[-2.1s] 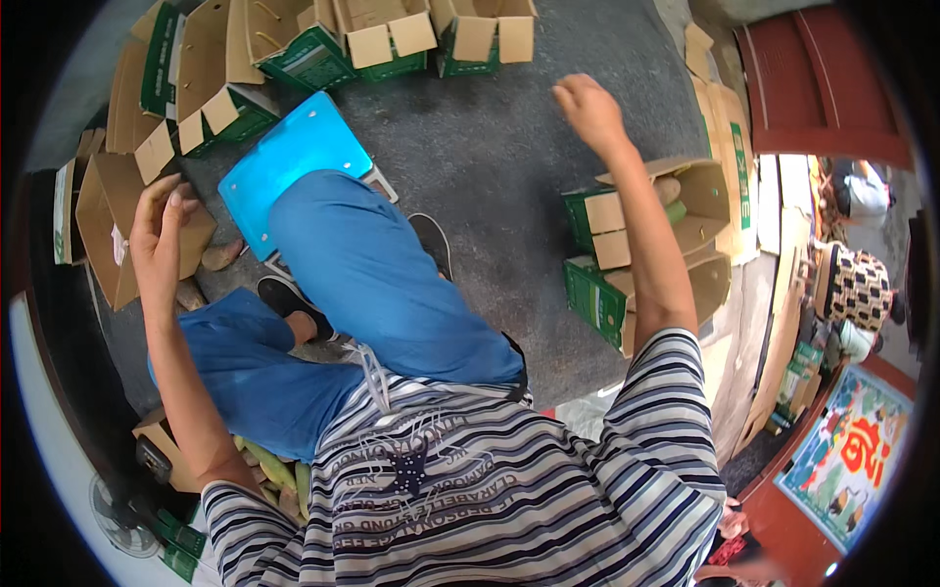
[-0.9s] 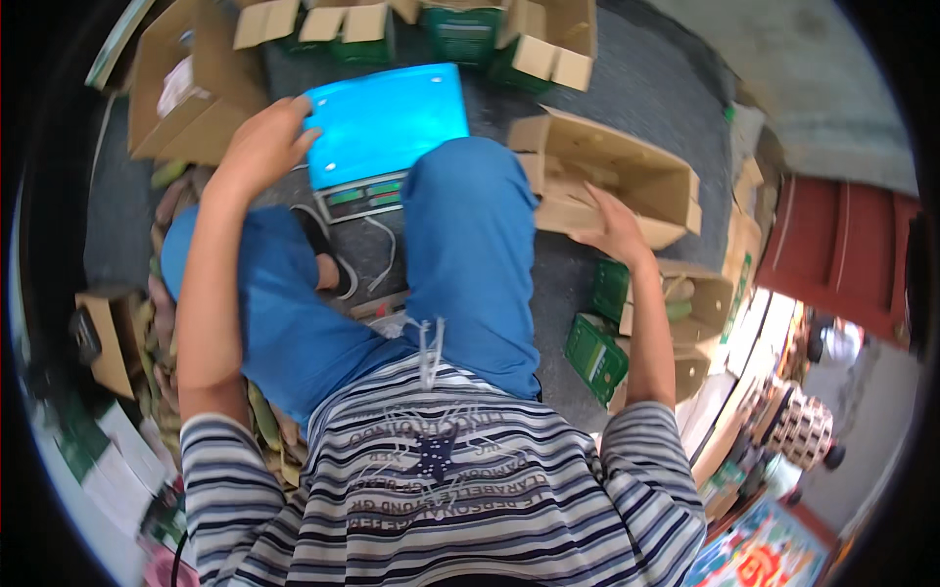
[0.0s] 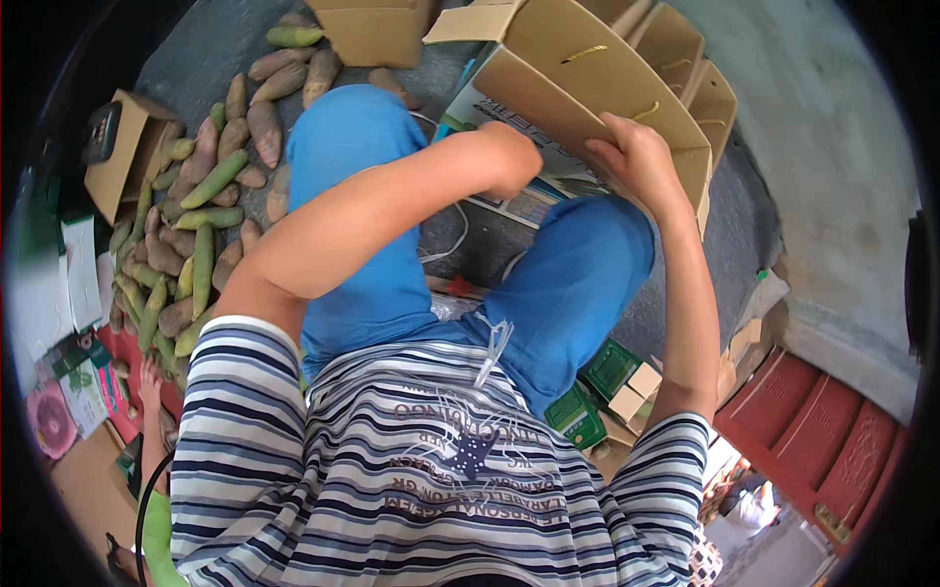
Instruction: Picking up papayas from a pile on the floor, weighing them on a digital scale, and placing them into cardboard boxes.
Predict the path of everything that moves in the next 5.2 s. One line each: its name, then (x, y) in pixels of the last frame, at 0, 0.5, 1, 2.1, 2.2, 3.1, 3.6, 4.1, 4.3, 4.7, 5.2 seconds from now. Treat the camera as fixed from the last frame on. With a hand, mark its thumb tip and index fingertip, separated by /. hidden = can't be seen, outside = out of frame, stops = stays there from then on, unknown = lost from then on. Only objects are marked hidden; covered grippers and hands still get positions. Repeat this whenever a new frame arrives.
open green and brown cardboard box: (580, 103) (524, 96) (535, 83) (526, 85) (523, 83) (533, 94) (572, 105) (534, 85) (530, 86) (523, 90) (526, 93)
green papaya: hidden (189, 328) (189, 328) (191, 334) (191, 334) (222, 243) (430, 33) hidden hidden hidden hidden
dark green papaya: hidden (231, 318) (231, 318) (231, 318) (231, 318) (231, 318) (231, 318) (231, 318) (231, 318) (242, 302) (264, 292)
left hand: (506, 193)/(501, 178) (513, 185)/(521, 176) (537, 190)/(538, 179) (229, 315)/(222, 299) (230, 312)/(224, 296) (253, 236)/(225, 220) (518, 26)/outside (440, 114)/(434, 91) (322, 215)/(313, 197) (249, 325)/(241, 318) (280, 285)/(277, 295)
right hand: (596, 144)/(602, 122) (568, 164)/(562, 131) (588, 162)/(577, 146) (602, 167)/(599, 147) (604, 168)/(594, 148) (583, 166)/(583, 146) (581, 163)/(576, 141) (589, 166)/(581, 144) (593, 164)/(582, 143) stops

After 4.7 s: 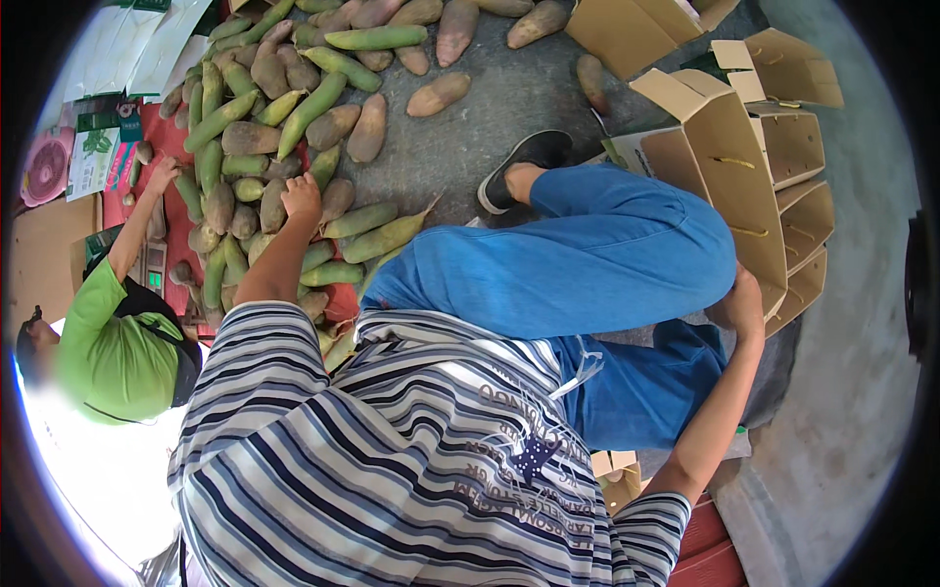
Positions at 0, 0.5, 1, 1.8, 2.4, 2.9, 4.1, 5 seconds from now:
dark green papaya: (322, 169) (355, 174) (559, 95) hidden hidden hidden hidden hidden
reddish brown papaya: (367, 128) (367, 128) (367, 128) (367, 128) (367, 128) (367, 128) (400, 122) (466, 97)
left hand: (309, 193)/(305, 181) (368, 176)/(355, 182) (529, 134)/(520, 98) (368, 202)/(362, 189) (331, 224)/(319, 210) (298, 211)/(298, 186) (434, 130)/(406, 124) (471, 111)/(465, 114)

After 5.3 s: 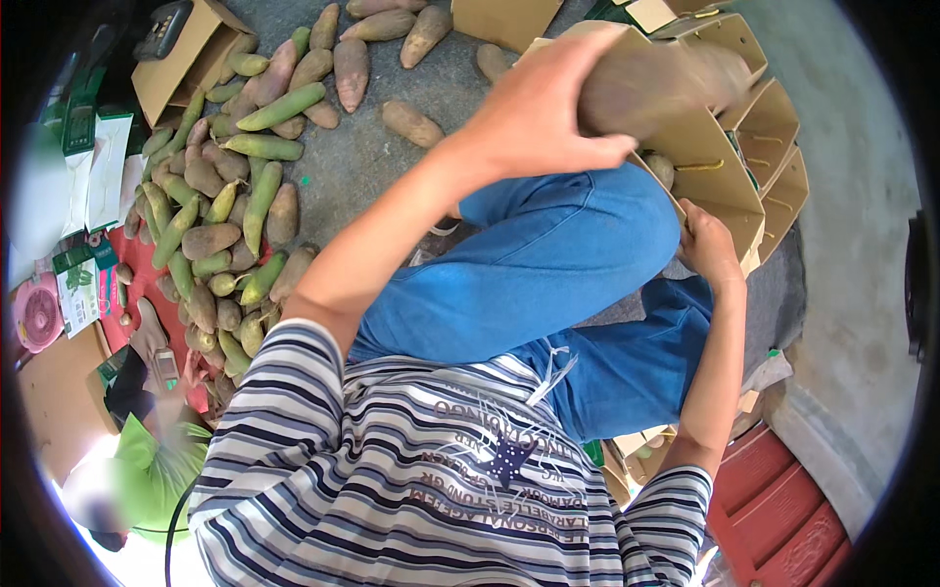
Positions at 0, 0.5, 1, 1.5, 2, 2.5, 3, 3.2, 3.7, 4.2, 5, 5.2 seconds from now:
open green and brown cardboard box: (683, 164) (652, 137) (649, 139) (654, 140) (677, 146) (652, 135) (650, 132) (655, 131) (656, 135) (659, 143) (651, 129) (657, 132)
reddish brown papaya: (661, 85) (620, 106) stops
tan brown papaya: (411, 123) (397, 128) (379, 146) (382, 171) (672, 91) hidden hidden hidden hidden hidden hidden hidden
long green papaya with stem: (358, 285) (358, 285) (358, 285) (358, 285) (358, 285) (358, 285) (367, 275) (371, 273) (379, 190) (442, 38) (657, 158) (657, 158)
smooth green papaya: (324, 281) (324, 281) (324, 281) (324, 281) (324, 281) (324, 281) (324, 281) (324, 281) hidden hidden (352, 191) (371, 191)
left hand: (625, 144)/(625, 30) (424, 169)/(422, 143) (403, 156)/(408, 143) (384, 184)/(376, 166) (622, 98)/(602, 13) (365, 208)/(360, 188) (370, 294)/(362, 257) (371, 293)/(363, 260) (386, 194)/(363, 164) (551, 74)/(531, 23) (350, 229)/(324, 213) (372, 226)/(350, 217)

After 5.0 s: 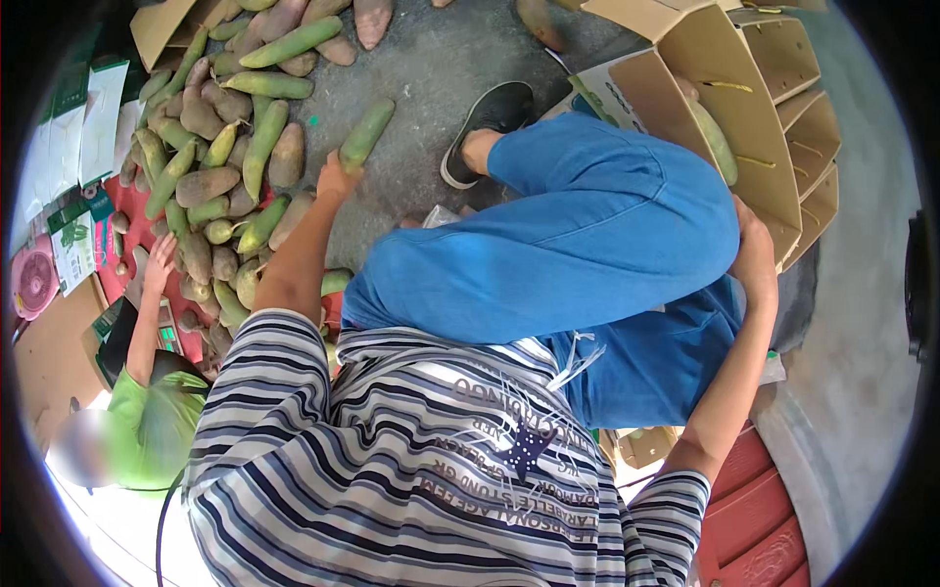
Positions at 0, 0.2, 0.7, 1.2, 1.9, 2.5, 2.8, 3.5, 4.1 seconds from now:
open green and brown cardboard box: (705, 114) (711, 119) (718, 135) (721, 150) (730, 193) (714, 179) (711, 173) (727, 191) (708, 153)
smooth green papaya: (366, 134) (386, 134) (493, 1) (714, 146) stops
left hand: (360, 174)/(334, 155) (385, 171)/(362, 160) (489, 82)/(483, 50) (708, 143)/(754, 114) (793, 224)/(819, 189) (673, 131)/(699, 110) (657, 121)/(673, 105) (727, 158)/(711, 106) (701, 45)/(694, 12)
right hand: (722, 223)/(725, 193) (721, 226)/(726, 200) (707, 217)/(714, 198) (707, 220)/(720, 215) (728, 220)/(740, 220) (714, 224)/(725, 212) (713, 219)/(723, 208) (757, 232)/(763, 228) (748, 235)/(744, 247)

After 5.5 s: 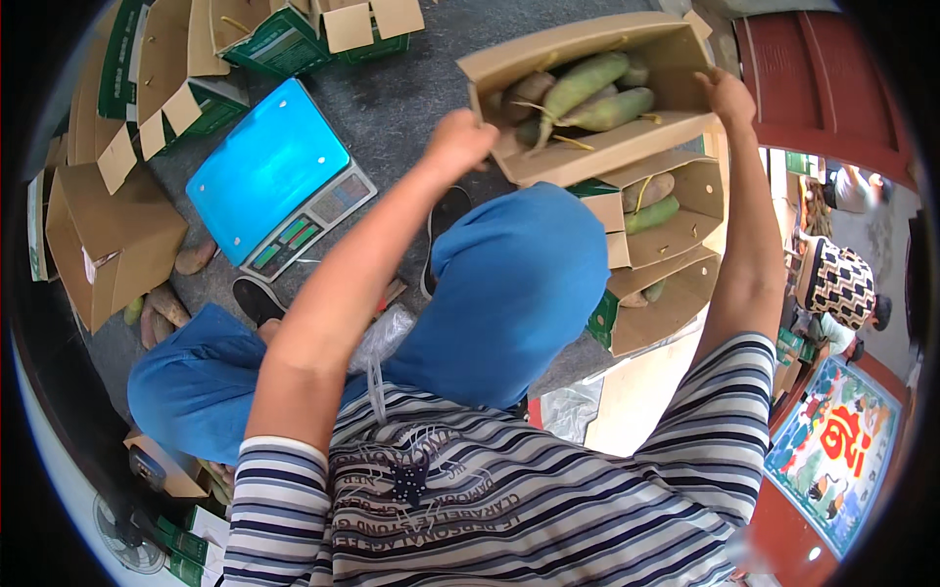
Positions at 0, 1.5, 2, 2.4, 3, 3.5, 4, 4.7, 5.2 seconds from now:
open green and brown cardboard box: (587, 100) (653, 113) (653, 113) (653, 113) hidden hidden hidden hidden hidden
open green and brown cardboard box: (367, 25) outside (440, 56) (455, 55) (175, 111) (209, 186) (192, 183) (175, 216) (175, 186)
left hand: (491, 129)/(489, 137) (233, 268)/(224, 245) (231, 266)/(220, 245) (228, 270)/(214, 258) (254, 270)/(242, 260) (258, 266)/(257, 250) (279, 248)/(270, 222) (144, 403)/(135, 403) (302, 439)/(307, 445)
right hand: (693, 74)/(702, 71) (411, 17)/(408, 9) (528, 109)/(526, 104) (457, 75)/(480, 72) (256, 104)/(265, 77) (282, 170)/(255, 152) (262, 181)/(247, 183) (175, 260)/(173, 233) (173, 410)/(153, 394)

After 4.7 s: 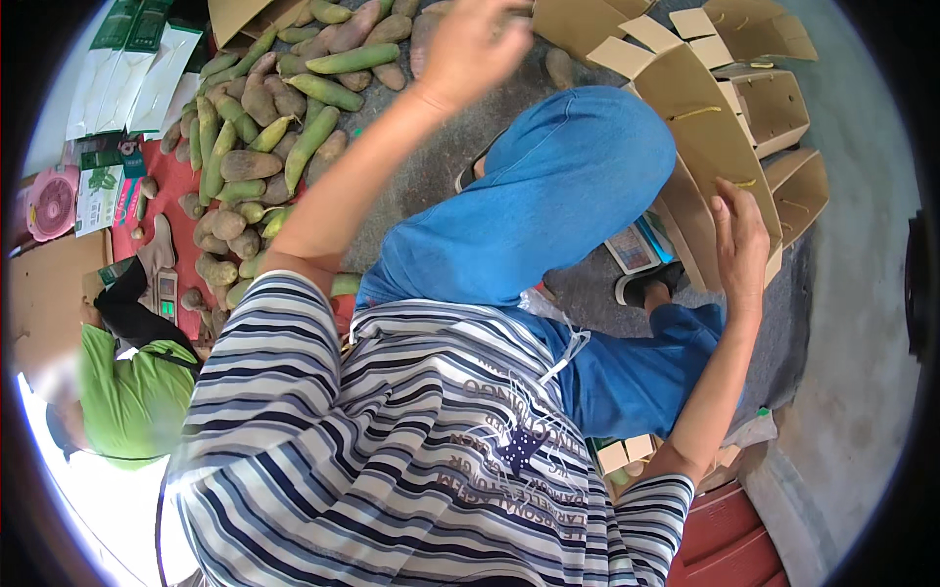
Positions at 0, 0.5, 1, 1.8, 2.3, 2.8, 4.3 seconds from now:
open green and brown cardboard box: (702, 154) (723, 163) stops
brown papaya: (325, 215) (325, 215) (329, 211) (454, 122) (428, 100) stops
long curved green papaya: (308, 145) (308, 145) (308, 145) (308, 145) (325, 139) (369, 129) (433, 85)
short brown papaya: (327, 154) (327, 154) (327, 154) (327, 154) (327, 154) (394, 137) (383, 113)
left hand: (533, 30)/(524, 7) (320, 182)/(308, 186) (340, 233)/(321, 202) (415, 137)/(389, 113) (330, 169)/(302, 157) (383, 135)/(380, 143) (296, 222)/(294, 214)
right hand: (715, 199)/(721, 188) (598, 135)/(611, 101) (565, 95)/(585, 94) (571, 91)/(583, 90) (584, 100)/(593, 98) (587, 102)/(592, 97) (599, 118)/(604, 108)

